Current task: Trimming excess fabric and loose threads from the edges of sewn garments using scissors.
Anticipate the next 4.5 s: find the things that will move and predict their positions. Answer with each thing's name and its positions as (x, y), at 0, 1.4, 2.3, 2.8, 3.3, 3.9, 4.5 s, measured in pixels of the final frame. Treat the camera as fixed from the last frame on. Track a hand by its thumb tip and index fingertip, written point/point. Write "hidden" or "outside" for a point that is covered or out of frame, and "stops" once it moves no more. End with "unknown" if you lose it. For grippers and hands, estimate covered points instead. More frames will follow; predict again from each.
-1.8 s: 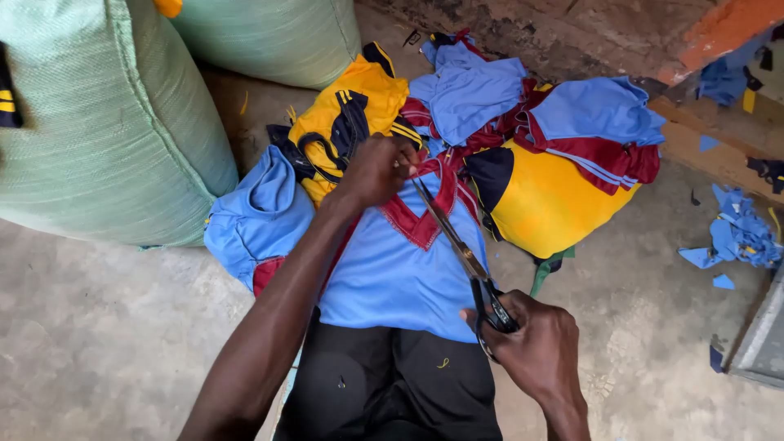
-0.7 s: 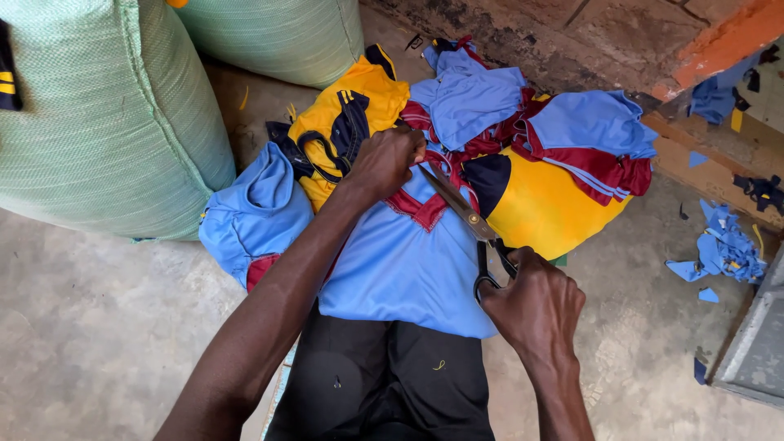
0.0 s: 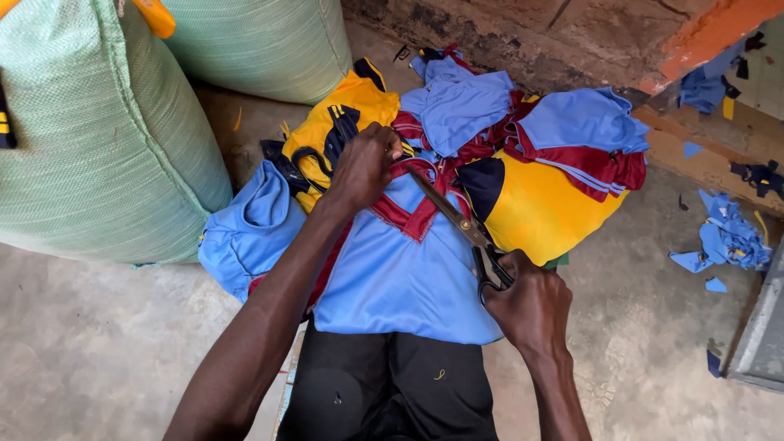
large black-handled tailor's scissors: (466, 225) (481, 235) (482, 255) (476, 224) (468, 127) (483, 215) (484, 249)
light blue jersey with maroon collar and sleeves: (404, 262) (409, 265) (403, 262) (397, 260) (390, 255) (394, 252) (406, 261)
left hand: (395, 161)/(397, 155) (420, 178)/(422, 180) (401, 171)/(403, 176) (416, 167)/(412, 173) (400, 154)/(407, 158) (396, 145)/(394, 154) (413, 168)/(418, 168)
right hand: (493, 289)/(502, 263) (499, 298)/(507, 278) (482, 317)/(498, 311) (461, 284)/(483, 278) (438, 184)/(448, 179) (492, 278)/(515, 257) (511, 322)/(522, 293)

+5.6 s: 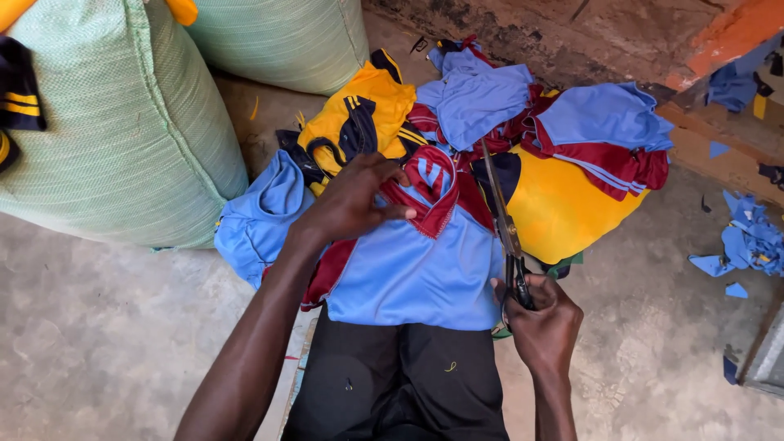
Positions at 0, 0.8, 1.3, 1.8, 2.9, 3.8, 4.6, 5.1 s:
large black-handled tailor's scissors: (507, 223) (528, 228) (518, 248) (525, 293) (485, 261) (458, 275) (447, 268) (438, 267)
light blue jersey with maroon collar and sleeves: (412, 251) (415, 238) (415, 237) (453, 231) (447, 184) (454, 182) stops
left hand: (416, 217)/(410, 190) (326, 248)/(321, 269) (302, 224)/(276, 211) (367, 217)/(342, 195) (399, 176)/(401, 159) (400, 171)/(387, 131) (393, 190)/(368, 126) (392, 198)/(367, 124)
right hand: (495, 288)/(519, 284) (511, 286)/(530, 281) (511, 308)/(531, 300) (499, 351)/(512, 371) (477, 338)/(511, 343) (449, 346)/(491, 331) (442, 331)/(481, 332) (429, 331)/(474, 321)

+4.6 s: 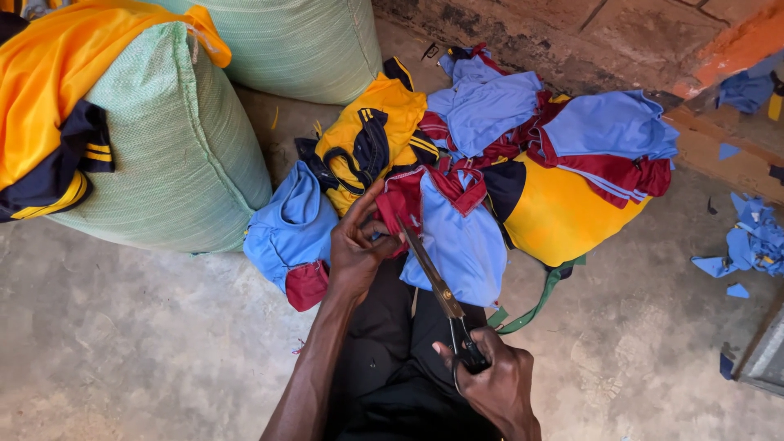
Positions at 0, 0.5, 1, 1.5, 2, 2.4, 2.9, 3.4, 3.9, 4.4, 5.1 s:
left hand: (402, 237)/(382, 186) (401, 244)/(381, 187) (385, 233)/(376, 194) (403, 247)/(380, 183) (387, 229)/(382, 202) (400, 245)/(375, 184) (411, 261)/(386, 189) (393, 240)/(381, 197) (393, 243)/(373, 193) (411, 258)/(386, 194) (393, 235)/(381, 198)
right hand: (441, 348)/(472, 349) (431, 346)/(467, 340) (428, 348)/(463, 340) (427, 349)/(463, 344) (428, 347)/(459, 349) (427, 348)/(463, 344) (426, 342)/(460, 339) (424, 349)/(461, 343) (430, 346)/(461, 343) (427, 344)/(463, 353) (415, 352)/(459, 338)

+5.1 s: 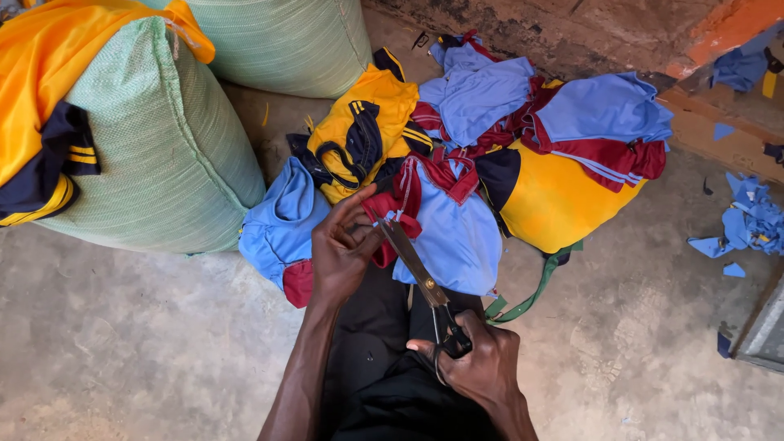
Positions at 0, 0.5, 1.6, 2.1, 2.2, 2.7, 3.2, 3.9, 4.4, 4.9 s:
large black-handled tailor's scissors: (430, 285) (436, 288) (446, 287) (447, 290) (448, 289) (453, 288) (461, 283) (461, 288) stops
left hand: (386, 226)/(373, 188) (401, 236)/(374, 181) (409, 249)/(381, 188) (411, 251)/(385, 193) (409, 250)/(387, 195) (415, 254)/(392, 200) (380, 220)/(385, 216) (375, 224)/(382, 226) (393, 238)/(382, 222) (401, 245)/(385, 218)
right hand: (413, 342)/(457, 326) (423, 340)/(468, 343) (438, 334)/(479, 335) (439, 338)/(478, 336) (443, 334)/(481, 343) (447, 332)/(484, 332) (496, 341)/(494, 322) (469, 330)/(492, 328) (461, 332)/(489, 333) (456, 334)/(487, 330)

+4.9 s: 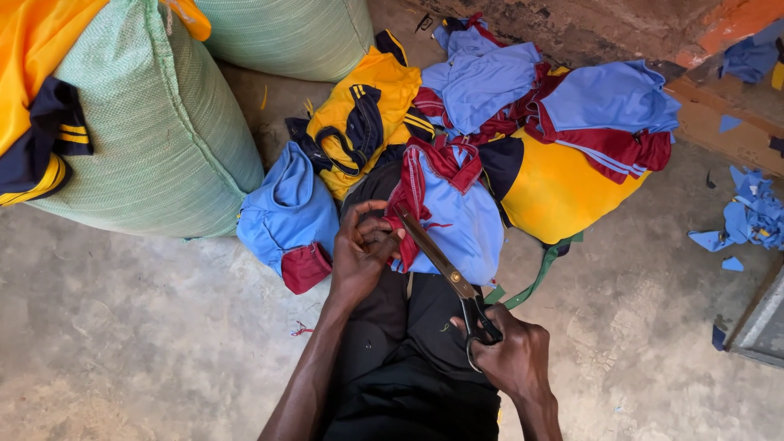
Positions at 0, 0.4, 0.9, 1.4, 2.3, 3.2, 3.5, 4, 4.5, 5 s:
large black-handled tailor's scissors: (456, 278) (459, 307) (450, 276) (456, 276) (455, 287) (445, 295) (458, 291) (451, 282) (450, 285) (502, 282)
light blue jersey with maroon collar and sleeves: (446, 211) (445, 210) (445, 210) (443, 211) (443, 213) (443, 212) (443, 211) (442, 210) (443, 210) (421, 217)
left hand: (402, 234)/(385, 206) (384, 226)/(386, 202) (392, 219)/(394, 212) (385, 221)/(384, 210) (383, 230)/(368, 207) (392, 230)/(389, 216) (369, 218)/(371, 207) (385, 228)/(377, 209) (381, 224)/(379, 209) (327, 186)/(328, 169)
right hand: (456, 324)/(487, 321) (474, 353)/(489, 354) (454, 321)/(473, 321) (483, 335)/(481, 319) (489, 337)/(489, 325) (488, 344)/(482, 329) (496, 339)/(492, 328) (486, 337)/(484, 322) (484, 340)/(484, 320) (517, 335)/(520, 326)

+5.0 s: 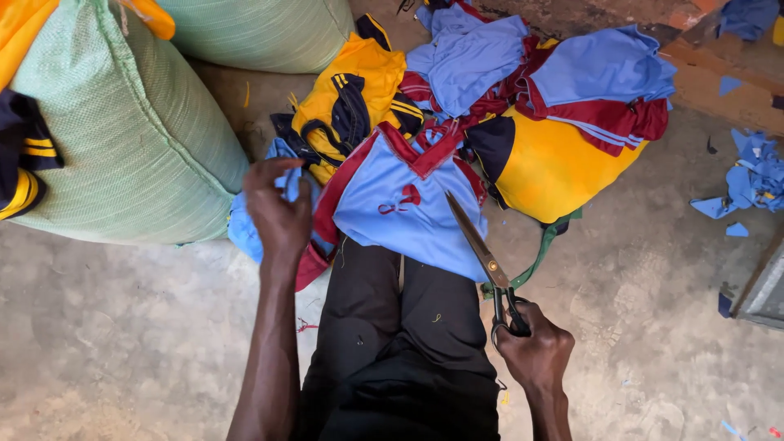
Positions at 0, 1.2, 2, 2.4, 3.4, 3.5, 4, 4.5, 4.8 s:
large black-handled tailor's scissors: (492, 267) (504, 245) (452, 257) (450, 263) (430, 266) (428, 264) (441, 281) (443, 272) (436, 269)
light blue jersey with maroon collar and sleeves: (402, 206) (417, 181) (400, 177) (404, 179) stops
left hand: (301, 181)/(300, 164) (346, 210)/(351, 232) (344, 211)/(311, 167) (355, 214)/(357, 201) (359, 217)/(362, 218) (362, 222)/(363, 222) (338, 229)/(352, 206) (370, 225)/(361, 199) (371, 226)/(359, 198)
right hand: (510, 320)/(513, 310) (490, 291)/(500, 294) (457, 301)/(470, 299) (472, 318)/(474, 301) (465, 309)/(463, 303) (468, 319)/(460, 304) (471, 324)/(474, 311) (481, 323)/(476, 307) (447, 304)/(464, 306)

